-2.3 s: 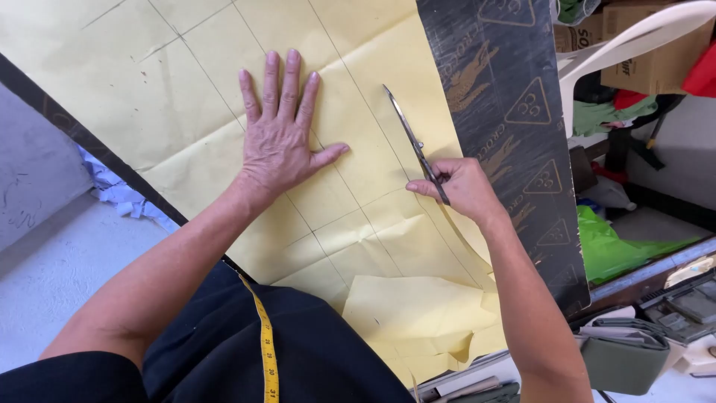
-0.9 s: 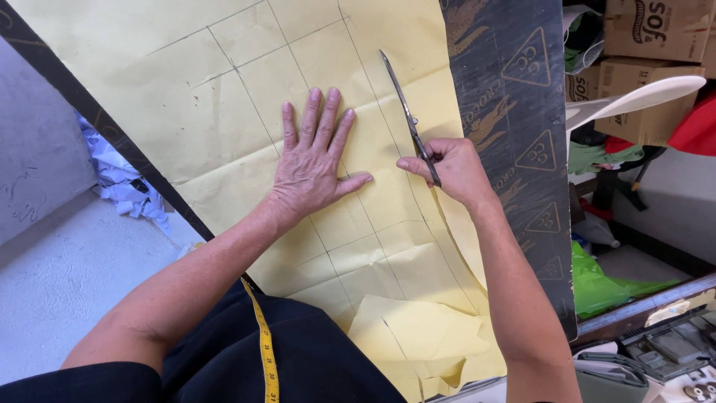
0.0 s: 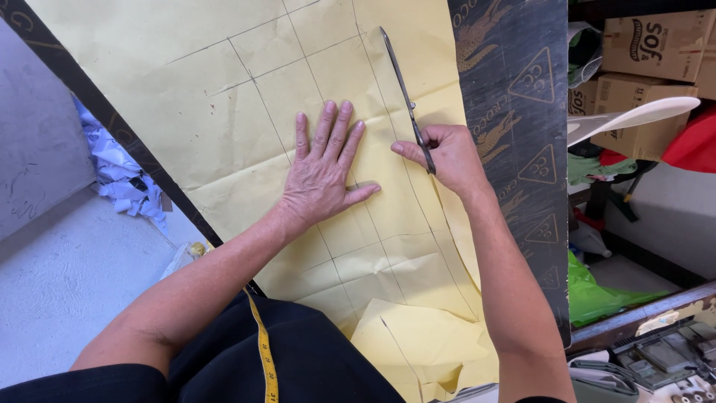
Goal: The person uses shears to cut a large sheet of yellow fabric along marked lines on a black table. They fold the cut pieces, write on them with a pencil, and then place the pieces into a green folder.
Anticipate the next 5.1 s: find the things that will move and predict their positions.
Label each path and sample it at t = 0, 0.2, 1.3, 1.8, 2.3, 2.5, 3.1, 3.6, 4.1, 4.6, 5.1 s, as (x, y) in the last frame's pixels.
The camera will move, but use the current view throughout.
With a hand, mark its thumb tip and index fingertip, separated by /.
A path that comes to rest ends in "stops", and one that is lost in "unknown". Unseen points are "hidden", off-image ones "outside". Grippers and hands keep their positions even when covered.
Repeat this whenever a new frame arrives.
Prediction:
metal tailor's shears: (411, 109) (410, 108) (388, 81) (426, 168) (268, 351) (232, 315) (34, 173) outside outside outside (1, 96)
left hand: (382, 190)/(364, 122) (382, 189)/(364, 122) (373, 188)/(358, 125) (338, 180)/(343, 133) outside outside outside (75, 92)/(115, 67) (77, 89)/(119, 67) (76, 37)/(74, 36) (36, 31)/(30, 27)
right hand: (396, 147)/(420, 159) (395, 146)/(419, 159) (370, 112)/(393, 132) (389, 208)/(431, 227) (245, 358)/(234, 379) (200, 340)/(196, 342) outside outside outside outside outside

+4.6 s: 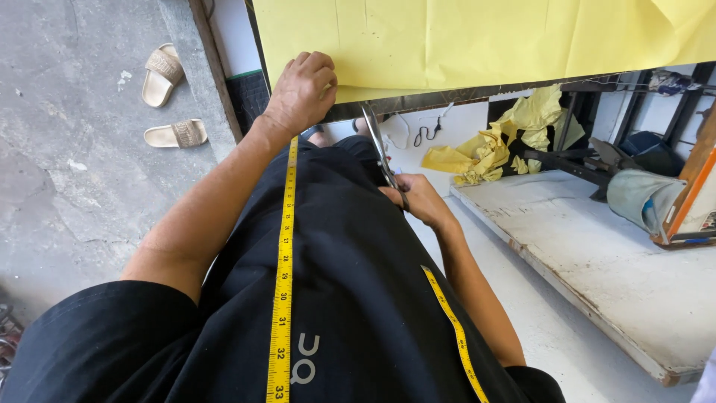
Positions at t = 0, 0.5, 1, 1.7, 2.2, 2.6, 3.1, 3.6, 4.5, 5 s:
metal tailor's shears: (384, 163) (353, 127) (347, 103) (344, 79) (342, 55) (339, 27) (335, 2) outside outside outside
left hand: (331, 81)/(330, 82) (328, 92)/(326, 93) (332, 96)/(327, 96) (327, 96)/(324, 97) (328, 92)/(320, 98) (329, 92)/(323, 92) (329, 91)/(323, 92) (329, 91)/(322, 91) (329, 89)/(321, 90) (327, 85)/(324, 85)
right hand: (377, 187)/(399, 198) (338, 154)/(361, 168) (329, 126)/(344, 146) (327, 104)/(342, 128) (324, 80)/(339, 104) (315, 53)/(336, 81) (312, 31)/(335, 60) (306, 2)/(330, 34) outside outside

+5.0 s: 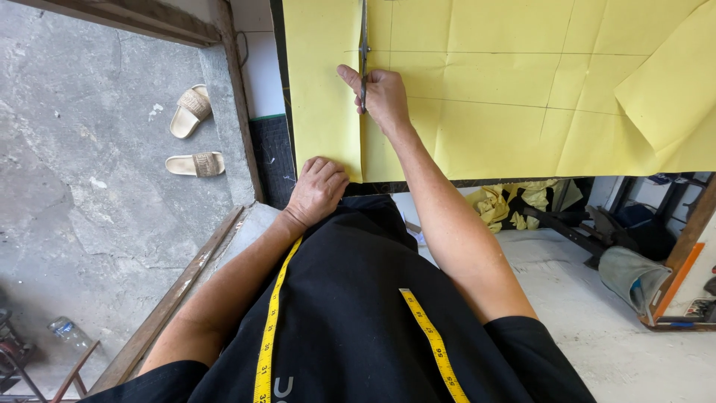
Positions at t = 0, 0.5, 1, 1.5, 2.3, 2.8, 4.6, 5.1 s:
metal tailor's shears: (364, 50) (412, 140) (523, 219) (703, 140) outside outside hidden hidden
yellow pattern piece with pencil grid lines: (543, 69) (543, 69) (543, 69) (543, 69) outside outside outside outside
large plain yellow sheet: (322, 81) (322, 81) (322, 81) (322, 81) (322, 81) (322, 81) (322, 81) (481, 90)
left hand: (349, 177)/(346, 177) (372, 187)/(371, 167) (396, 186)/(394, 178) (435, 192)/(428, 177) (640, 150)/(684, 136) outside outside outside
right hand: (339, 69)/(368, 95) (388, 166)/(396, 184) (499, 216)/(494, 221) (673, 148)/(665, 163) outside outside outside (610, 19)/outside

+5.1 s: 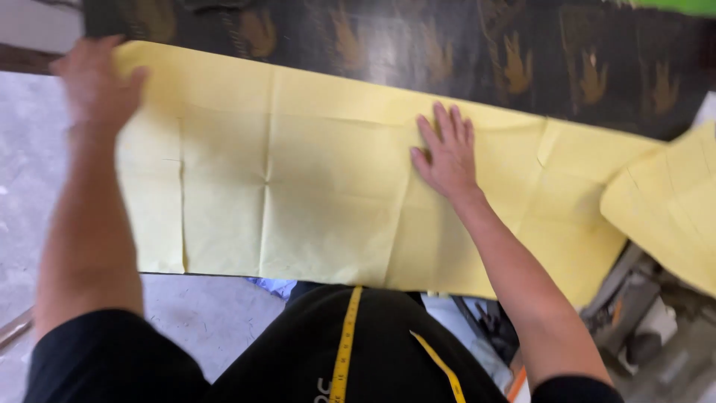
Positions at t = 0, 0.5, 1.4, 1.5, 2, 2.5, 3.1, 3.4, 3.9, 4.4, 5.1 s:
large plain yellow sheet: (336, 179) (334, 188) (487, 184) (476, 181) (390, 198) (379, 175) (406, 181) (401, 189) (409, 200) (420, 190) (418, 212)
left hand: (144, 70)/(120, 38) (260, 201)/(252, 197) (533, 194)/(533, 161) (483, 202)/(489, 173) (383, 137)/(366, 99) (535, 129)/(527, 135) (542, 158)/(531, 152) (530, 168)/(511, 149) (375, 93)/(348, 81) (332, 109)/(307, 87) (383, 290)/(383, 285)
right hand: (414, 151)/(419, 118) (356, 141)/(367, 102) (571, 249)/(590, 240) (560, 237)/(584, 229) (466, 201)/(479, 176) (460, 199)/(468, 169) (544, 229)/(533, 231) (546, 235)/(543, 224) (559, 206)/(572, 221) (555, 178)/(599, 163) (447, 153)/(451, 149)

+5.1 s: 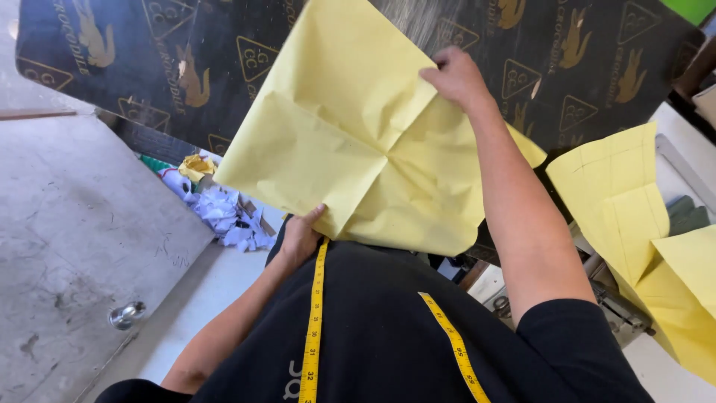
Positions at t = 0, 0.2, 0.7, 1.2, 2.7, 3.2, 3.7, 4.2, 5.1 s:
large plain yellow sheet: (380, 151) (375, 105) (438, 57) (390, 142) (419, 187) (421, 193) (389, 138) (373, 131) (393, 133)
left hand: (323, 205)/(324, 203) (278, 135)/(271, 121) (213, 59)/(218, 44) (302, 185)/(297, 181) (453, 268)/(465, 236) (381, 98)/(375, 75) (341, 120)/(372, 89) (281, 208)/(261, 213) (400, 88)/(390, 54)
right hand: (424, 71)/(428, 73) (455, 30)/(459, 41) (676, 70)/(669, 43) (458, 201)/(465, 190) (498, 226)/(490, 211) (519, 236)/(515, 218) (428, 164)/(444, 137) (409, 147)/(437, 132) (449, 160)/(443, 159)

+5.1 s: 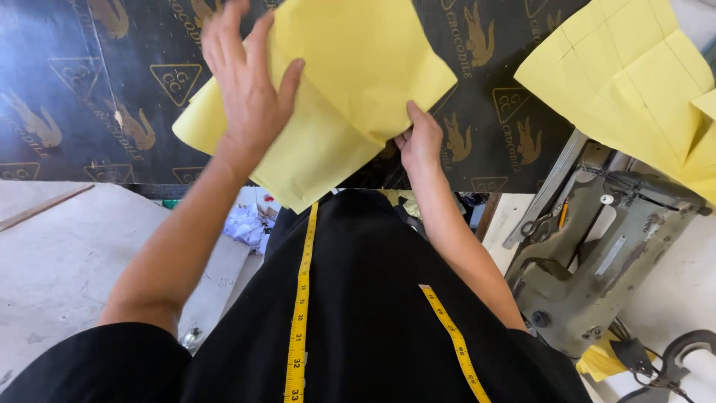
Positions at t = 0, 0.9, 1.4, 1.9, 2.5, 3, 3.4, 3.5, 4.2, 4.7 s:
large plain yellow sheet: (330, 101) (344, 80) (350, 81) (368, 10) (294, 142) (289, 120) (283, 115) (273, 105) (232, 99) (227, 98)
left hand: (298, 53)/(270, 19) (328, 185)/(339, 204) (355, 90)/(340, 56) outside (231, 161)/(240, 165) (222, 131)/(216, 121) (268, 187)/(275, 146) (280, 184)/(289, 151) (199, 133)/(200, 132) (192, 111)/(186, 121)
right hand: (411, 104)/(407, 105) (425, 95)/(431, 94) (395, 109)/(397, 106) outside (354, 190)/(347, 175) (331, 178)/(349, 188) (329, 182)/(339, 182) (313, 173)/(318, 169) (286, 127)/(292, 127) (218, 115)/(207, 75)

